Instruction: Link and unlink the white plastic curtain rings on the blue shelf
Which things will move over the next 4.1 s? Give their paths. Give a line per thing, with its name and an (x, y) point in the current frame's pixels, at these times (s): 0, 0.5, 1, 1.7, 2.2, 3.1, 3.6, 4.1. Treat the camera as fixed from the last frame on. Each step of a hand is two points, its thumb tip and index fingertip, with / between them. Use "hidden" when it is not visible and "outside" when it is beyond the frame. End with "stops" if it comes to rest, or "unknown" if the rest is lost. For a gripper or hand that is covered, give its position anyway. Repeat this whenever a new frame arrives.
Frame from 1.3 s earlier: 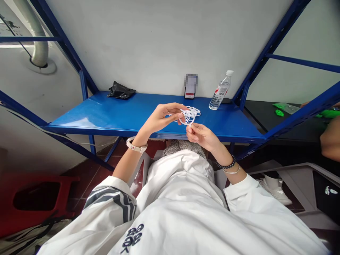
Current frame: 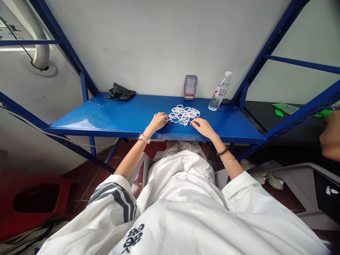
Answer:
white plastic curtain ring: hidden (173, 114) (184, 123) (185, 122) (186, 127) (188, 128) (186, 130) (185, 129)
left hand: (167, 121)/(168, 120) (176, 114)/(173, 115) (189, 119)/(182, 122) (191, 118)/(185, 121) (192, 122)/(189, 125) (194, 139)/(194, 125) (194, 142)/(192, 128) (197, 142)/(190, 132)
right hand: (192, 123)/(190, 126) (191, 121)/(189, 118) (190, 127)/(188, 122) (190, 125)/(191, 121) (192, 128)/(193, 126) (195, 129)/(194, 127) (195, 130)/(195, 131) (192, 134)/(194, 134)

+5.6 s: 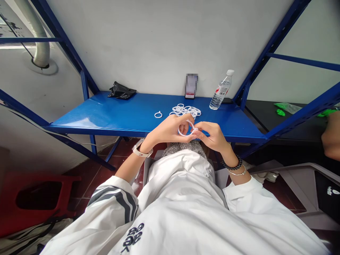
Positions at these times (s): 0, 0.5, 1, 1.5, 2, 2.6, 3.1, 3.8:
left hand: (197, 137)/(191, 129) (198, 143)/(190, 128) (198, 133)/(195, 122) (198, 134)/(193, 123) (199, 136)/(195, 124) (198, 136)/(194, 126) (197, 134)/(193, 122) (194, 133)/(192, 124)
right hand: (193, 132)/(194, 135) (196, 132)/(192, 131) (194, 130)/(191, 129) (190, 133)/(193, 136) (189, 134)/(193, 137) (189, 132)/(192, 136) (192, 131)/(190, 131) (194, 128)/(191, 129)

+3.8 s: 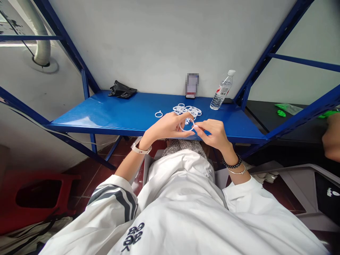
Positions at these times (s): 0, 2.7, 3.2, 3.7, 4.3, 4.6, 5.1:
white plastic curtain ring: (187, 125) (157, 114) stops
white plastic curtain ring: hidden hidden (191, 118) (190, 118) (187, 117) (186, 119) (184, 120)
right hand: (194, 128)/(192, 129) (190, 125)/(186, 125) (190, 120)/(186, 121) (192, 119)/(192, 119) (196, 119)/(198, 119) (193, 121)/(196, 116) (191, 122)/(192, 119)

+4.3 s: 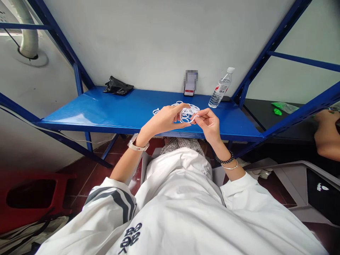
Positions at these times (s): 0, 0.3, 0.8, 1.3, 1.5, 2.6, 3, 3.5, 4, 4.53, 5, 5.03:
white plastic curtain ring: (186, 115) (185, 117) (183, 118) (183, 119) (183, 119) (183, 121) (183, 121) (183, 123) stops
left hand: (190, 125)/(190, 110) (188, 125)/(188, 113) (186, 125)/(187, 115) (185, 125)/(187, 116) (185, 126)/(187, 117) (186, 127)/(187, 120) (187, 127)/(187, 119) (188, 129)/(187, 122) (188, 126)/(188, 121) (188, 127)/(186, 122) stops
right hand: (195, 118)/(197, 117) (193, 119)/(195, 114) (190, 120)/(191, 117) (190, 121)/(189, 123) (189, 122)/(190, 124) (190, 124)/(191, 127) (190, 123)/(191, 125) (190, 124)/(190, 129) (191, 123)/(191, 127) (190, 123)/(190, 127) stops

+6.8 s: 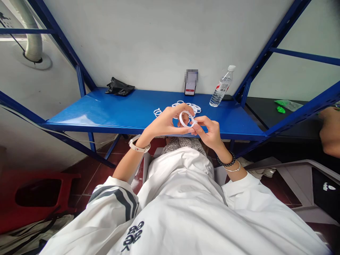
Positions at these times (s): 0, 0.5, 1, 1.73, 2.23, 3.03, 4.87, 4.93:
white plastic curtain ring: (186, 119) (189, 118) (188, 117) (190, 118) (186, 117) (187, 121) (162, 113) (162, 113)
left hand: (196, 129)/(193, 117) (198, 128)/(196, 115) (195, 128)/(194, 112) (194, 128)/(196, 114) (195, 126)/(191, 114) (195, 133)/(193, 115) (175, 115)/(178, 117) (176, 114)/(179, 116)
right hand: (193, 124)/(191, 126) (195, 124)/(195, 126) (200, 120)/(193, 123) (197, 116)/(196, 126) (194, 122)/(195, 126) (195, 122)/(197, 127) unknown

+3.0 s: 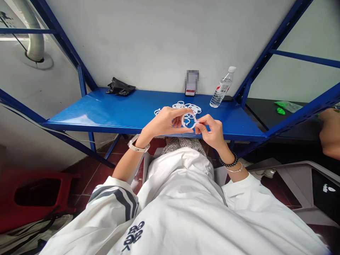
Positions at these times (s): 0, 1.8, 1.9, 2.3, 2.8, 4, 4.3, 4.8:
white plastic curtain ring: (188, 121) (162, 113) stops
white plastic curtain ring: hidden (179, 112) (180, 113) (181, 112) (185, 114) (190, 123) (189, 127) (188, 133)
left hand: (195, 133)/(193, 115) (175, 115)/(178, 117) (176, 115)/(179, 116) (183, 113)/(185, 110) (189, 114)/(190, 113) (195, 123)/(191, 120) (197, 128)/(189, 127) (198, 132)/(191, 133)

